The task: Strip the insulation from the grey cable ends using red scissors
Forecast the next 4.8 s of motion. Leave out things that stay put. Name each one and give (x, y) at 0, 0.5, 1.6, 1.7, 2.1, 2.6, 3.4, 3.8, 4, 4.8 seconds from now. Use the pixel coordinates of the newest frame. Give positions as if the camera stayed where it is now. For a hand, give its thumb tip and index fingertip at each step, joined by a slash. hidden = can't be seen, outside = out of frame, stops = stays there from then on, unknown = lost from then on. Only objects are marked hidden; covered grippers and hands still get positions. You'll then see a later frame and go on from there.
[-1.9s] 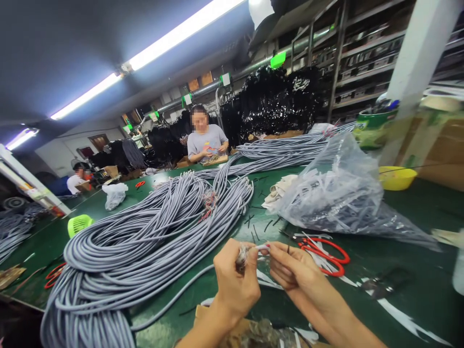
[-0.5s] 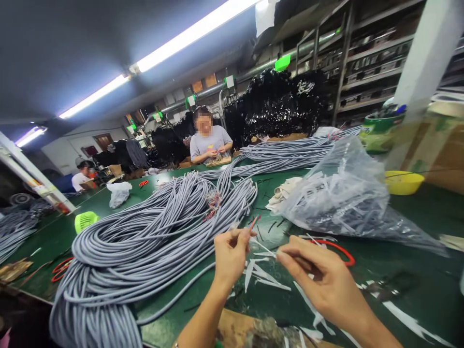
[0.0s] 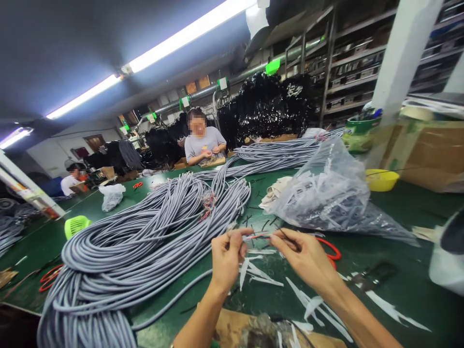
red scissors: (328, 250) (328, 250) (328, 250) (328, 250) (328, 250) (312, 258) (278, 273) (279, 272) (288, 258) (291, 261)
left hand: (241, 230)/(255, 242) (244, 229)/(253, 235) (267, 258)/(276, 256) (255, 246)/(257, 234) (248, 240)/(239, 234) (250, 247)/(251, 241) (246, 257)/(245, 279) (245, 257)/(251, 282) (242, 255)/(246, 278) (247, 257)/(248, 280)
right hand: (266, 234)/(276, 251) (269, 234)/(259, 222) (284, 226)/(294, 245) (288, 222)/(299, 241) (275, 243)/(289, 258) unknown

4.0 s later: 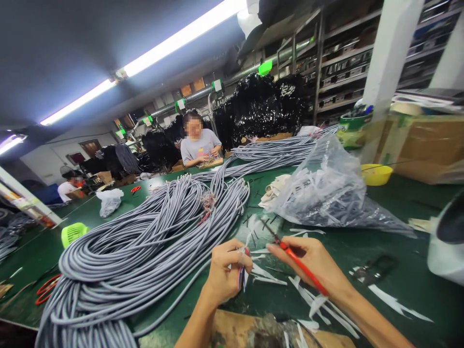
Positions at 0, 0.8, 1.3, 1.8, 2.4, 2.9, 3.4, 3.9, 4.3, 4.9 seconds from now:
red scissors: (294, 258) (290, 262) (295, 251) (288, 260) (305, 245) (288, 279) (297, 261) (302, 257) (295, 256) (301, 247)
left hand: (245, 256)/(250, 279) (249, 257)/(251, 281) (258, 261)/(258, 290) (262, 264)/(261, 291) (245, 259)/(247, 279) (256, 268)/(253, 290) (257, 248)/(252, 250) (247, 237)/(243, 251) (259, 247)/(253, 241) (257, 242)/(260, 242)
right hand: (264, 244)/(294, 260) (265, 250)/(294, 262) (267, 244)/(283, 249) (263, 254)/(276, 258) (282, 244)/(291, 243) (262, 276)/(284, 274) (264, 255)/(275, 248) (265, 245)/(280, 252) (261, 247)/(275, 250) (268, 235)/(285, 246)

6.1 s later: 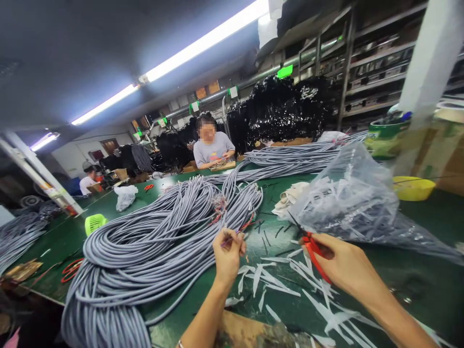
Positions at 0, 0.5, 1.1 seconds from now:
red scissors: (312, 250) (287, 268) (289, 274)
left hand: (243, 232)/(235, 243) (243, 247)/(246, 261) (258, 252)/(253, 272)
right hand: (300, 246)/(302, 252) (271, 256)/(281, 262) (276, 260)/(284, 266)

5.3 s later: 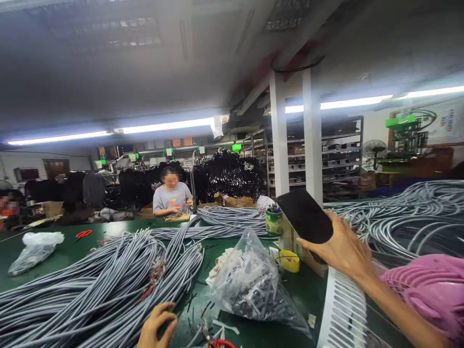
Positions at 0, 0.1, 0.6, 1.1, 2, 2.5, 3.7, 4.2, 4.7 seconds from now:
black smartphone: hidden (297, 226) outside outside outside outside outside stops
left hand: (178, 322)/(181, 325) (190, 308)/(197, 313) (228, 324)/(238, 323) (222, 343)/(237, 347) (217, 340)/(232, 344) (218, 341)/(233, 344) (216, 338)/outside stops

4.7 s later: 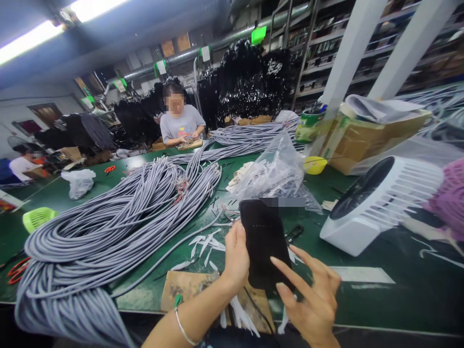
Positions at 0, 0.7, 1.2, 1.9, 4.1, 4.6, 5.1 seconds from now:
black smartphone: (265, 244) (265, 244) (266, 244) (266, 245) (386, 94) (403, 94) hidden
right hand: (279, 275)/(269, 259) (295, 277)/(287, 260) (293, 278)/(290, 263) (251, 278)/(296, 249) (410, 68)/(407, 70) (436, 83)/outside (314, 281)/(303, 267)

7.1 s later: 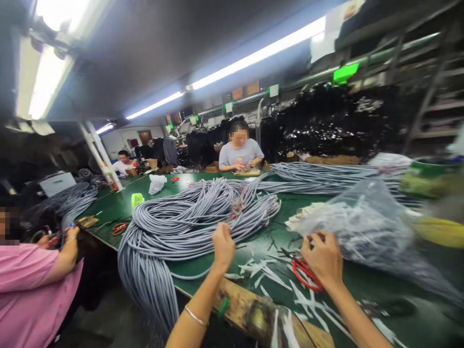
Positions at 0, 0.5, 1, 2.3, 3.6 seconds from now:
grey cable with exposed wires: (197, 276) (139, 286) hidden hidden hidden
grey cable: hidden hidden hidden (218, 246) (254, 249)
left hand: (226, 222)/(228, 231) (84, 298)/(91, 303) unknown
right hand: (304, 235)/(301, 239) (284, 250)/(287, 252) (280, 266)/(279, 273) (289, 268)/(288, 269) (323, 224)/(316, 231)

